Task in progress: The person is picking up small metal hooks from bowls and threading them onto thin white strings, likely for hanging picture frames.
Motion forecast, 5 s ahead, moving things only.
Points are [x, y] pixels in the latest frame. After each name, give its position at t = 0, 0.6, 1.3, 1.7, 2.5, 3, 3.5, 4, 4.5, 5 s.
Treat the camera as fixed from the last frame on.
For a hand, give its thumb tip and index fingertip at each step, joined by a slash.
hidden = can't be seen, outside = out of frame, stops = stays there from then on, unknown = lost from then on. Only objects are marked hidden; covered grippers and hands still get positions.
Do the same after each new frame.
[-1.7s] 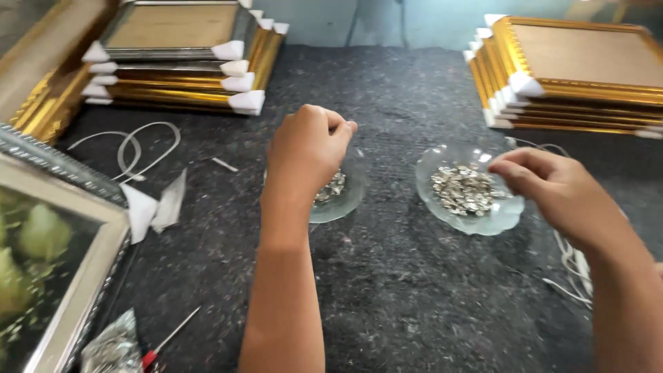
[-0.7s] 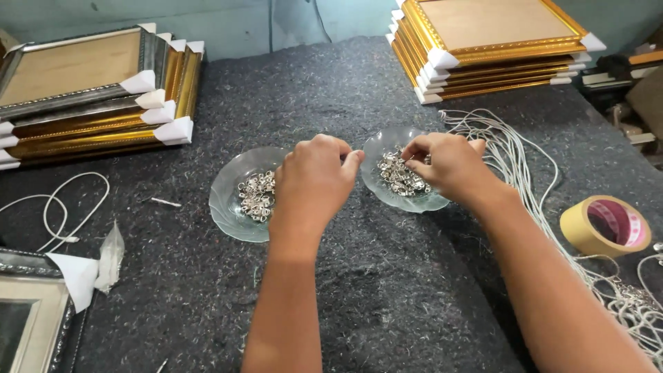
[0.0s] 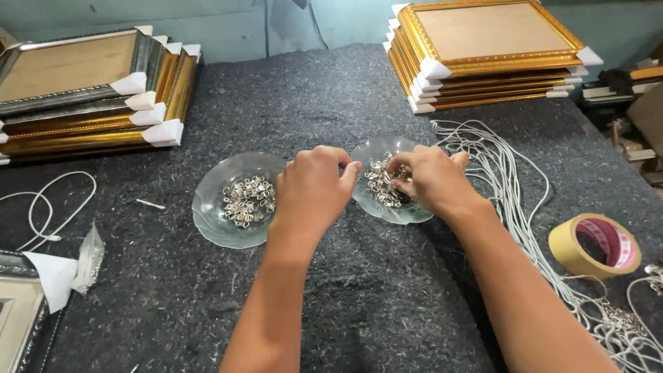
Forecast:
small metal hanger clip: hidden hidden [389, 149] [378, 156] [370, 149] [365, 145] [361, 145] [364, 150] stops
left hand: [353, 169]/[352, 171] [358, 165]/[356, 169] [385, 157]/[386, 156] [369, 155]/[370, 155] [379, 198]/[387, 184] [360, 154]/[359, 143] [358, 154]/[350, 137] [357, 155]/[354, 139] [355, 154]/[352, 140] [359, 148]/[353, 138]
right hand: [393, 183]/[391, 178] [396, 181]/[395, 181] [391, 161]/[385, 141] [399, 178]/[398, 179] [406, 175]/[403, 175] [396, 178]/[400, 181] [386, 190]/[386, 187] [380, 188]/[381, 187] [381, 186]/[376, 183] [383, 187]/[378, 181]

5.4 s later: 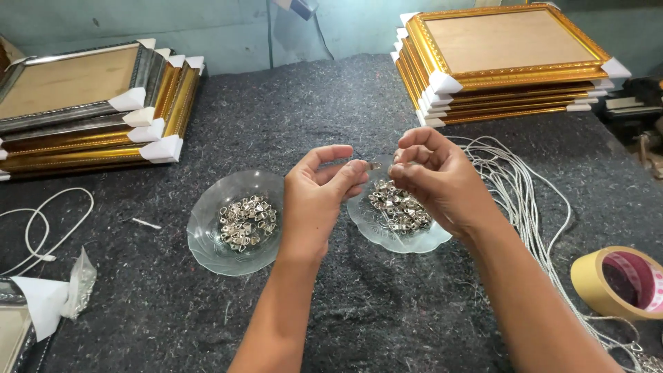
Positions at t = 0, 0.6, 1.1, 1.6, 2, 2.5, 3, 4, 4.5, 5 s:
small metal hanger clip: [374, 165] [365, 170] [375, 172] [376, 175] [377, 173] [375, 172] [373, 171] [389, 153] stops
small metal hanger ring: [393, 169] [386, 172] [389, 170] [386, 173] [385, 172] hidden hidden [388, 159] [387, 155] [387, 154]
left hand: [361, 164]/[353, 153] [364, 172]/[356, 147] [368, 179]/[369, 164] [374, 171]/[355, 146] [376, 169]/[352, 149] [365, 174]/[368, 195] [366, 172]/[362, 190] [383, 155]/[386, 150] [384, 156]/[389, 154] [386, 161]/[387, 162]
right hand: [394, 170]/[401, 146] [395, 177]/[391, 142] [394, 171]/[395, 134] [387, 177]/[383, 148] [391, 170]/[388, 147] [382, 177]/[392, 147] [379, 185]/[374, 166] [375, 179]/[378, 153] [380, 167]/[388, 151] [388, 155]/[389, 156]

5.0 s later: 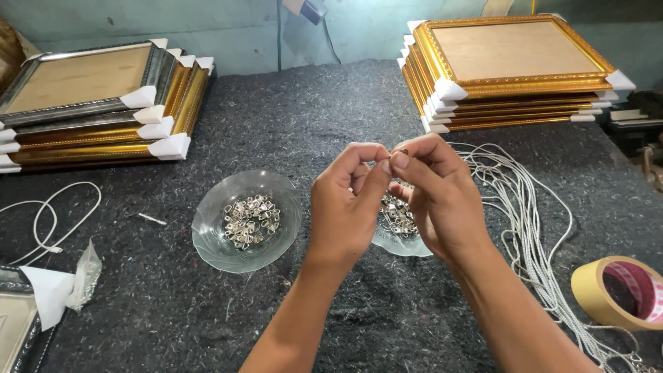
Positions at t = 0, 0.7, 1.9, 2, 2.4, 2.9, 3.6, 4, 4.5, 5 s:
small metal hanger clip: [398, 153] [382, 157] [392, 160] [395, 161] [404, 168] [402, 172] [392, 176] [384, 162] [382, 161] [383, 157]
left hand: [391, 163]/[393, 165] [376, 166]/[378, 177] [379, 166]/[386, 173] [382, 166]/[388, 169] [394, 171]/[395, 185] [392, 177]/[391, 200] [384, 178]/[372, 202] [370, 168]/[373, 189] [373, 168]/[380, 192] [372, 157]/[383, 175]
right hand: [394, 158]/[394, 159] [389, 159]/[382, 161] [398, 166]/[396, 161] [399, 167]/[394, 172] [409, 174]/[411, 192] [408, 177]/[414, 201] [391, 181]/[396, 203] [414, 163]/[401, 178] [389, 164]/[380, 166] [393, 155]/[381, 163]

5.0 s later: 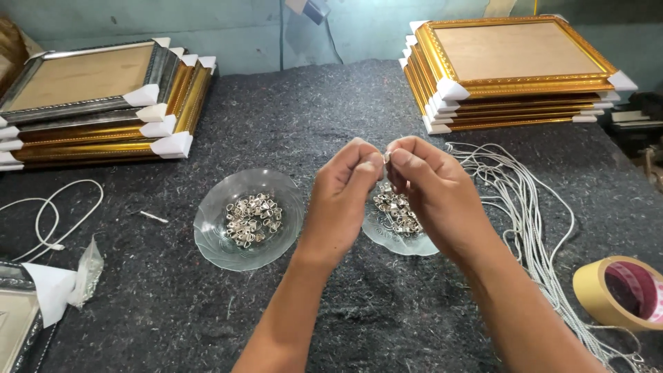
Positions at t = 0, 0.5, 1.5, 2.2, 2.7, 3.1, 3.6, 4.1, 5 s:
small metal hanger clip: [386, 156] [386, 156] [299, 153] hidden hidden hidden hidden hidden hidden
small metal hanger ring: [384, 159] [383, 157] [294, 152] hidden hidden hidden hidden hidden hidden
left hand: [376, 157]/[387, 175] [379, 162]/[386, 168] [289, 156]/[286, 160] [153, 160]/[174, 174] [201, 149]/[219, 163] [355, 182]/[355, 186] [359, 192]/[362, 189] [361, 194]/[364, 193] [374, 200]/[377, 197]
right hand: [396, 155]/[384, 163] [392, 155]/[389, 160] [447, 123]/[440, 150] unknown

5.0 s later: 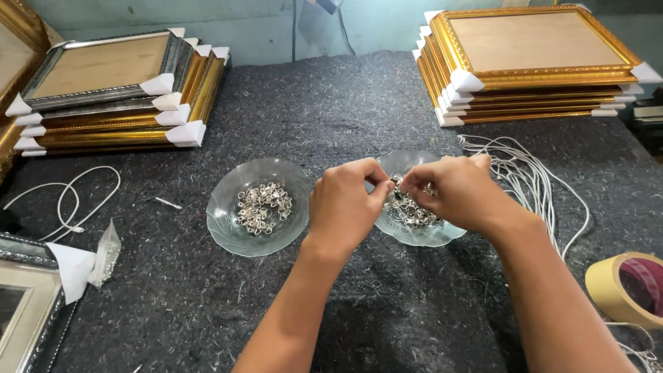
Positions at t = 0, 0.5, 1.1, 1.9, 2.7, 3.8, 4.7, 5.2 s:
small metal hanger clip: [397, 183] [385, 167] [386, 167] [384, 164] [383, 164] [386, 161] [387, 157] [387, 154]
left hand: [383, 189]/[386, 187] [379, 175]/[381, 173] [375, 174]/[381, 172] [374, 173]/[380, 171] [372, 172]/[378, 170] [376, 166]/[384, 167] [383, 155]/[391, 170] [379, 153]/[386, 168]
right hand: [413, 196]/[411, 195] [408, 199]/[414, 202] [398, 202]/[403, 204] [397, 208]/[404, 212] [393, 193]/[402, 195] [400, 163]/[393, 151] [406, 157]/[401, 146] [403, 149]/[398, 148]

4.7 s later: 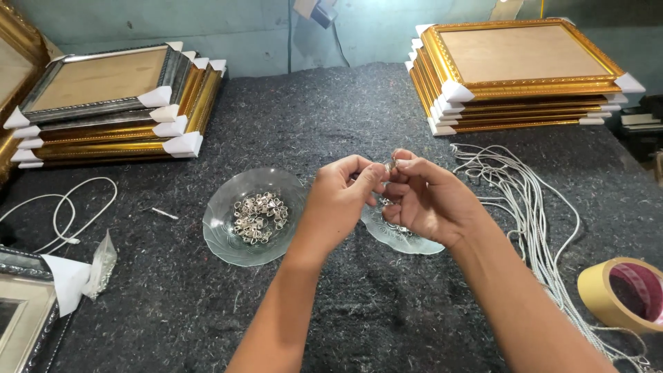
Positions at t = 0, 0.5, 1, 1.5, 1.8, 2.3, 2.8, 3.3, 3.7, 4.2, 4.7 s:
small metal hanger clip: [379, 166] [379, 164] [379, 170] [387, 168] [387, 170] [383, 158] [389, 157] [384, 158] [390, 151] [381, 154] [390, 155]
small metal hanger ring: [394, 165] [388, 161] [383, 169] [390, 168] [389, 173] [387, 159] [386, 160] [385, 160] [388, 153] [381, 157] [387, 157]
left hand: [375, 165]/[384, 179] [371, 163]/[378, 177] [369, 171]/[373, 188] [377, 173]/[379, 190] [382, 171]/[378, 181] [394, 174]/[380, 165] [390, 161]/[381, 156] [374, 155]/[379, 158] [386, 155]/[390, 149] [377, 157]/[382, 152] [380, 163]/[379, 152]
right hand: [399, 167]/[393, 156] [395, 159]/[391, 157] [386, 175]/[386, 167] [393, 163]/[374, 165] [389, 169]/[381, 173] [389, 159]/[386, 169] [391, 157]/[387, 167] [385, 163]/[383, 161] [390, 160]/[391, 161] [387, 162]/[388, 148] [387, 160]/[388, 152]

